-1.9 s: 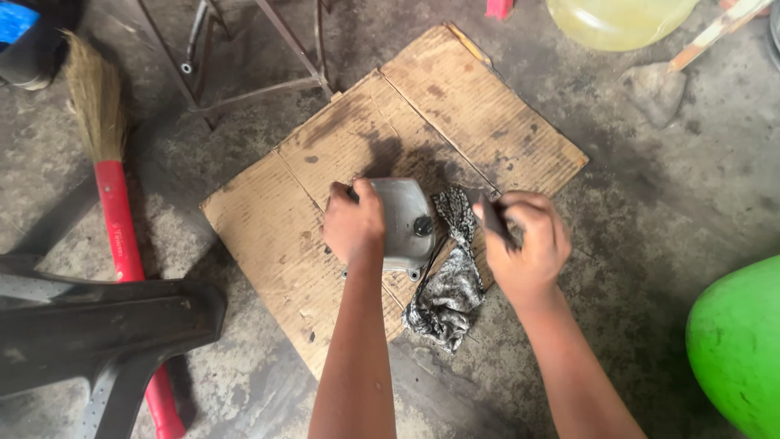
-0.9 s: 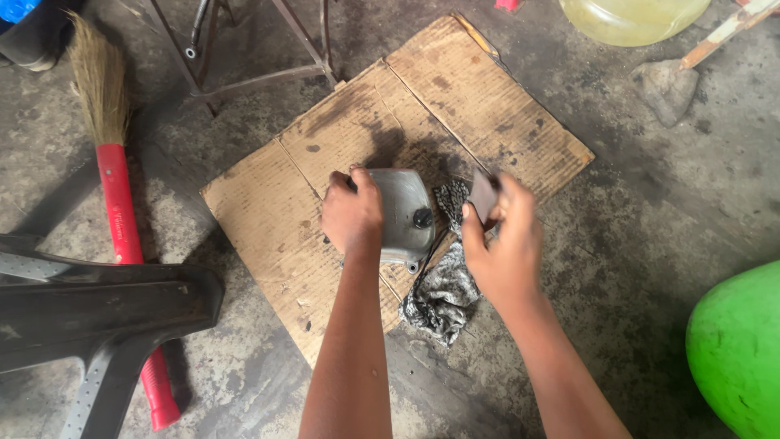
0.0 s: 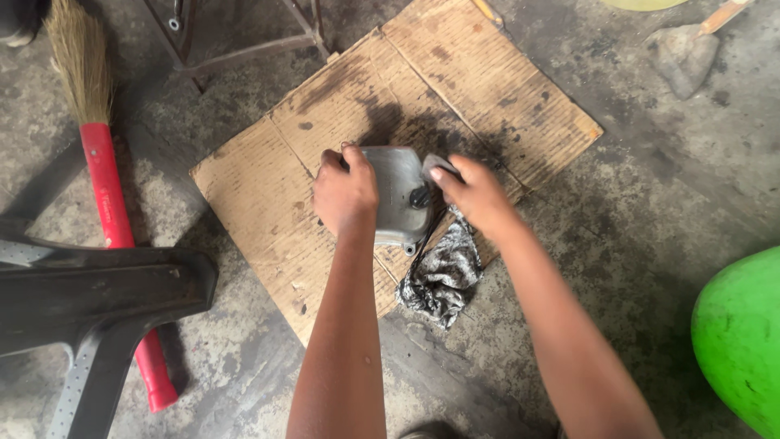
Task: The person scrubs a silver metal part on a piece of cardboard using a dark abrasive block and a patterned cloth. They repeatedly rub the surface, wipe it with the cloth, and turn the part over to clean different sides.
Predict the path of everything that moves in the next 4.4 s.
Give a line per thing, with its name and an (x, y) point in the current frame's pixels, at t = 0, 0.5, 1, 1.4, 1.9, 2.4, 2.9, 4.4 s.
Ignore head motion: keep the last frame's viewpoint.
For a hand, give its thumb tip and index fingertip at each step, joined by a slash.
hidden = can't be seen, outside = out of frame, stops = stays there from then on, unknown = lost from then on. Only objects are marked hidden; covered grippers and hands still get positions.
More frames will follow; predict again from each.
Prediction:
dark abrasive block: (440, 169) (442, 182) (433, 186) (434, 175) (462, 156) (441, 213) stops
right hand: (433, 175)/(434, 183) (427, 178)/(432, 183) (416, 182)/(439, 186) (417, 172)/(440, 181) (459, 165)/(467, 173) (444, 213)/(435, 230) (437, 213)/(422, 239) (444, 207)/(424, 219)

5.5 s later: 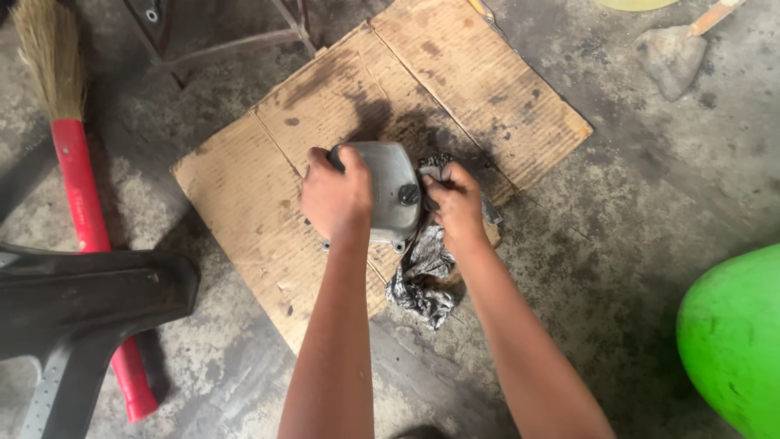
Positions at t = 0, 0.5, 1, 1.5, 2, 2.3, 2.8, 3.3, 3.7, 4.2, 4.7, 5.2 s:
silver metal engine cover: (378, 193) (372, 193) (375, 201) (377, 196) (376, 197) (377, 201) (392, 219) (398, 224) (388, 213) (386, 223) (384, 212) (386, 215)
dark abrasive block: (431, 183) (425, 174) (432, 202) (435, 197) (440, 203) (462, 207) (473, 231) (452, 270) (458, 207) (437, 199) (435, 203) (430, 214)
left hand: (341, 153)/(327, 165) (343, 151)/(327, 161) (342, 153)/(326, 165) (342, 152)/(327, 165) (339, 152)/(326, 164) (334, 156)/(316, 154) (301, 180)/(301, 170) (330, 199)/(330, 191) (282, 194)/(311, 193) (410, 144)/(408, 154) (404, 149)/(404, 156) (407, 153)/(407, 157)
right hand: (427, 195)/(429, 197) (419, 182)/(429, 190) (418, 200)/(431, 208) (425, 198)/(434, 205) (431, 204)/(440, 213) (459, 202)/(458, 204) (474, 222)/(459, 222) (451, 271)/(444, 263) (451, 204)/(452, 210) (425, 196)/(431, 205) (421, 200)/(430, 211) (420, 207)/(431, 222)

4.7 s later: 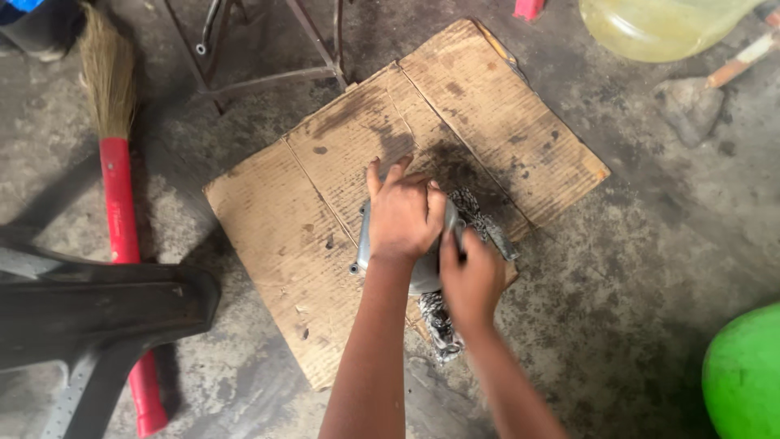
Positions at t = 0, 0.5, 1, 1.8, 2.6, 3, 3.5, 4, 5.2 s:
dark abrasive block: (457, 238) (452, 248) (455, 239) (447, 225) (443, 253) (446, 275) (448, 252) (450, 211) (445, 263)
right hand: (444, 234)/(452, 246) (443, 241)/(452, 257) (442, 237)/(454, 240) (444, 232)/(450, 230) (433, 244)/(441, 262) (438, 261)/(446, 281) (439, 243)/(447, 256) (451, 209)/(458, 209) (440, 255)/(448, 263)

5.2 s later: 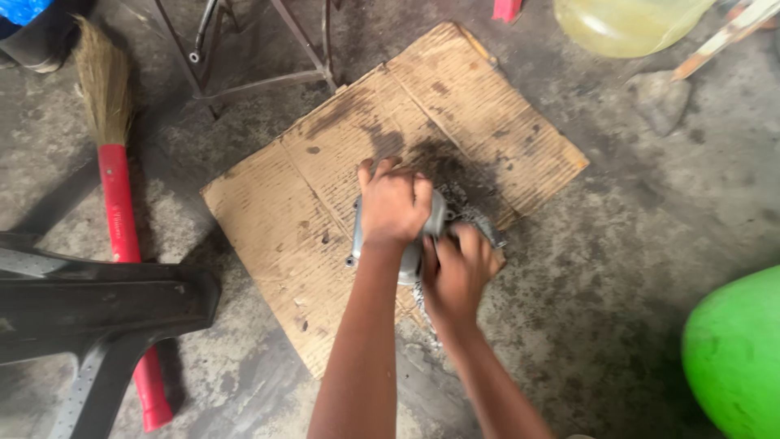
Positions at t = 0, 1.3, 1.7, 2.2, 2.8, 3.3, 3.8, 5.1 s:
silver metal engine cover: (400, 235) (397, 253) (401, 236) (389, 238) (398, 235) (403, 221) stops
dark abrasive block: (433, 248) (428, 287) (460, 273) (442, 288) (420, 305) (467, 242) (448, 191) (464, 219)
left hand: (423, 178)/(418, 187) (415, 198)/(405, 201) (276, 190)/(307, 187) (327, 178)/(366, 187) (325, 190)/(358, 189) (350, 171)/(356, 160) (386, 166)/(379, 163) (385, 159)/(371, 148)
right hand: (428, 240)/(436, 248) (418, 290)/(428, 289) (458, 254)/(459, 270) (442, 275)/(434, 274) (420, 290)/(413, 298) (467, 233)/(462, 231) (442, 191)/(455, 205) (458, 199)/(468, 214)

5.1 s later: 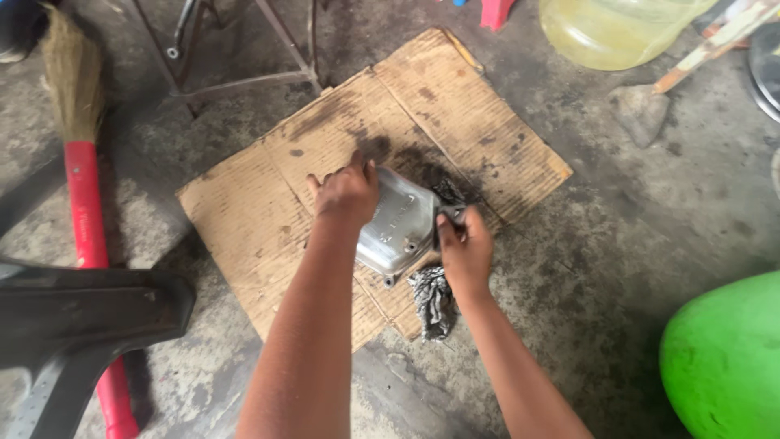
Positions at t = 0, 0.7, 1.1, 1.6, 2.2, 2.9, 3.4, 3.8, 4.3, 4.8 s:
dark abrasive block: (448, 221) (445, 218) (448, 209) (451, 219) (478, 215) (433, 183) (443, 181) (451, 197) stops
left hand: (372, 156)/(358, 143) (371, 155)/(356, 140) (374, 156)/(361, 144) (371, 154)/(364, 149) (375, 162)/(370, 156) (372, 156)/(366, 166) (374, 158)/(367, 171) (373, 155)/(366, 178) stops
right hand: (443, 201)/(453, 216) (437, 207)/(447, 220) (445, 203)/(449, 213) (443, 209)/(453, 216) (477, 208)/(477, 214) (425, 181)/(433, 187) (439, 185)/(451, 190) (445, 199)/(454, 201) (445, 198)/(447, 195) (446, 197)/(461, 162)

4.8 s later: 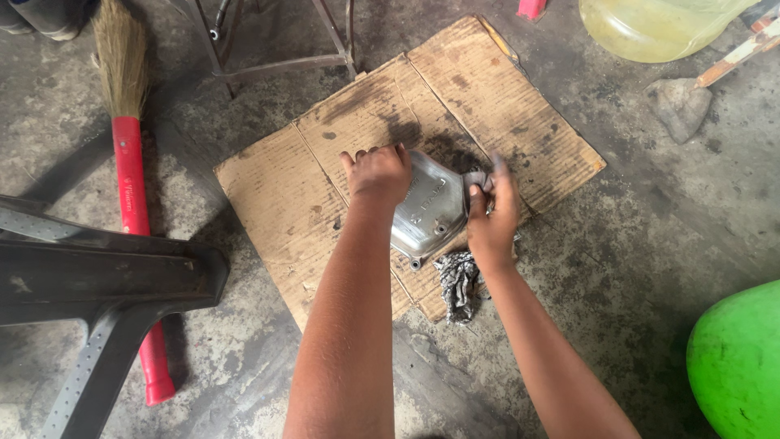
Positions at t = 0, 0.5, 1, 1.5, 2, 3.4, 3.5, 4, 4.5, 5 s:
silver metal engine cover: (419, 205) (419, 206) (417, 201) (418, 201) (419, 203) (415, 201) (413, 205) (397, 211) (399, 210) (406, 207)
dark abrasive block: (477, 185) (476, 188) (463, 167) (453, 193) (451, 206) (453, 179) (453, 179) (414, 179) stops
left hand: (401, 145)/(393, 174) (400, 145)/(392, 168) (403, 144)/(394, 163) (403, 141)/(392, 157) (402, 139)/(393, 155) (413, 148)/(391, 127) (413, 150)/(389, 125) (400, 147)/(375, 128) stops
right hand: (473, 188)/(490, 153) (466, 201)/(466, 185) (468, 225)/(458, 168) (460, 254)/(446, 197) (462, 250)/(444, 194) (469, 236)/(447, 186) (466, 225)/(444, 181) (413, 206)/(414, 175) (408, 205)/(411, 177) (400, 214)/(420, 177)

